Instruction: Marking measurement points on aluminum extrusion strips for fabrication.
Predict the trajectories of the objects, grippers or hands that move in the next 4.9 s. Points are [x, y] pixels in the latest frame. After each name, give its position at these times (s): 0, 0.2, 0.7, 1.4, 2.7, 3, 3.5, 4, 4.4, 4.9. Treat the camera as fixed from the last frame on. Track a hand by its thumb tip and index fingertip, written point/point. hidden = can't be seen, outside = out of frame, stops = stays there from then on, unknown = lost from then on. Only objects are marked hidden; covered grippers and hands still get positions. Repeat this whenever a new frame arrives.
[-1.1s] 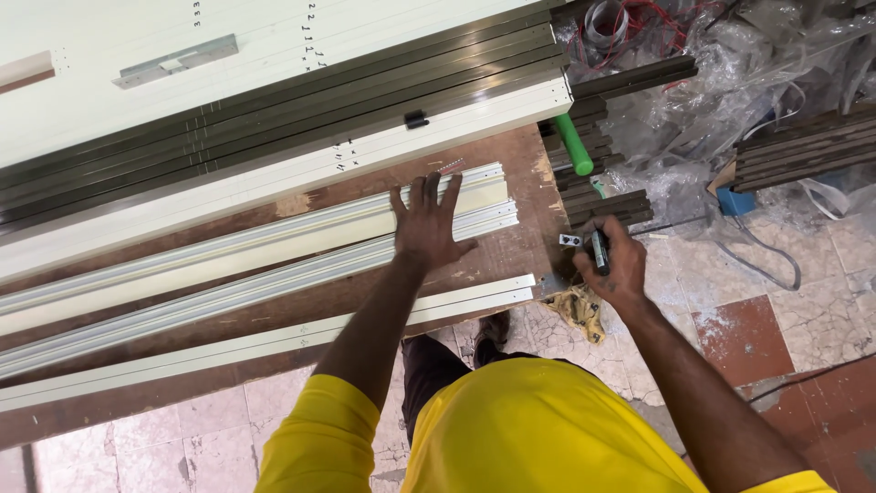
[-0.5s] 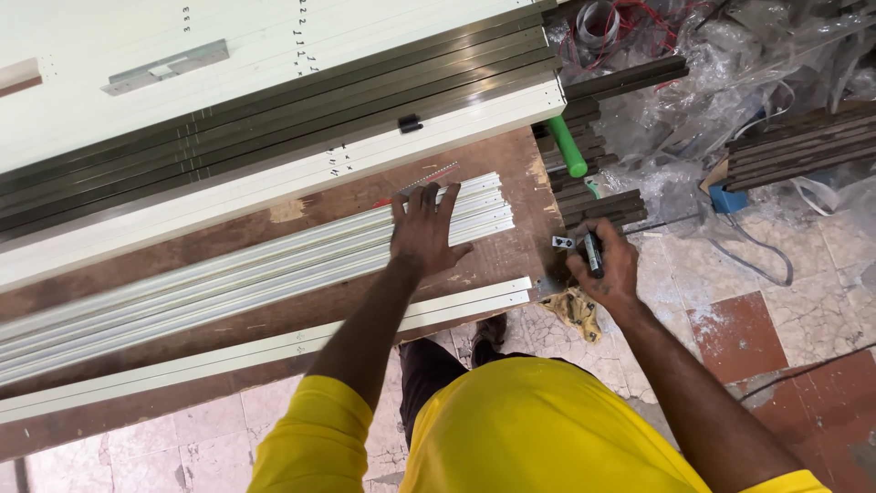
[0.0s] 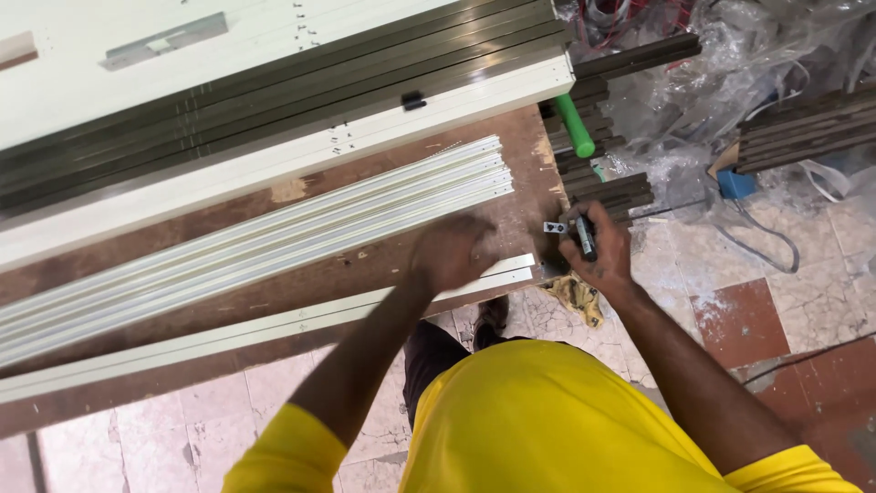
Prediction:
black marker pen: [584, 237] [582, 236] [573, 228] [534, 237] [537, 225] [535, 224] [563, 219] [576, 239] [552, 246] [558, 245]
small metal template with holes: [554, 227] [552, 228] [544, 221] [516, 230] [508, 237] [507, 237] [540, 220] [546, 237] [527, 250] [507, 255]
white aluminum strip: [267, 323] [262, 320] [262, 310] stops
left hand: [499, 258]/[490, 228] [488, 267]/[480, 260] [474, 266]/[475, 233] [481, 252]/[483, 237] [519, 252]/[515, 221] [521, 250]/[513, 224] [491, 250]/[499, 217] [485, 296]/[476, 252] [472, 278]/[474, 260] [526, 270]/[514, 232]
right hand: [559, 237]/[572, 219] [561, 237]/[569, 218] [550, 230]/[559, 212] [525, 243]/[521, 221] [529, 241]/[522, 223] [520, 230]/[530, 225] [552, 232]/[558, 201] [557, 240]/[564, 222] [540, 262]/[542, 235] [538, 242]/[531, 225]

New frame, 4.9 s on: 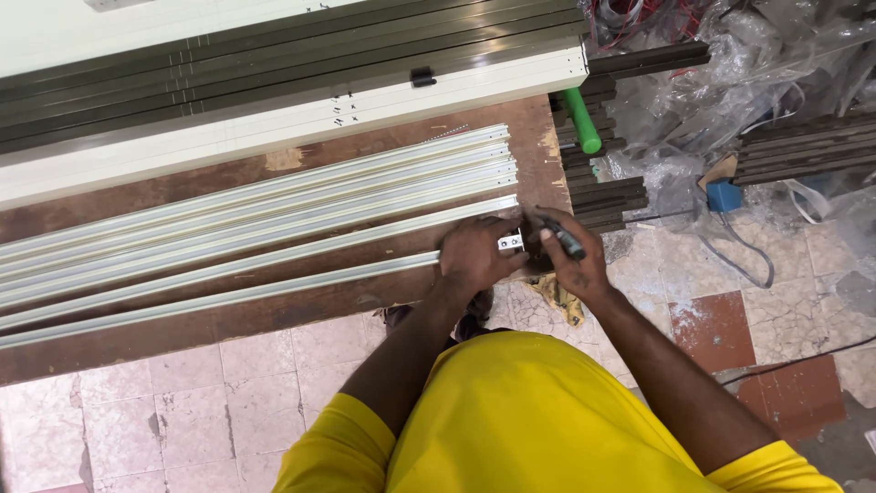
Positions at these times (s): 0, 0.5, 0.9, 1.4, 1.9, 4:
black marker pen: [563, 238] [544, 236] [528, 237] [564, 231] [563, 205] hidden
small metal template with holes: [509, 242] [507, 245] [506, 246] [510, 246] [542, 193] hidden
white aluminum strip: [260, 257] [260, 257] [260, 257] [260, 257] [260, 257] [126, 286]
white aluminum strip: [261, 290] [261, 292] [260, 295] [259, 295] [242, 285] [143, 301]
left hand: [527, 259]/[518, 220] [521, 264]/[516, 226] [526, 263]/[511, 239] [530, 264]/[517, 225] [445, 244]/[439, 199] outside
right hand: [543, 233]/[538, 214] [527, 243]/[528, 231] [523, 253]/[514, 233] [537, 229]/[538, 215] [551, 203]/[561, 186] [320, 287]/[308, 235]

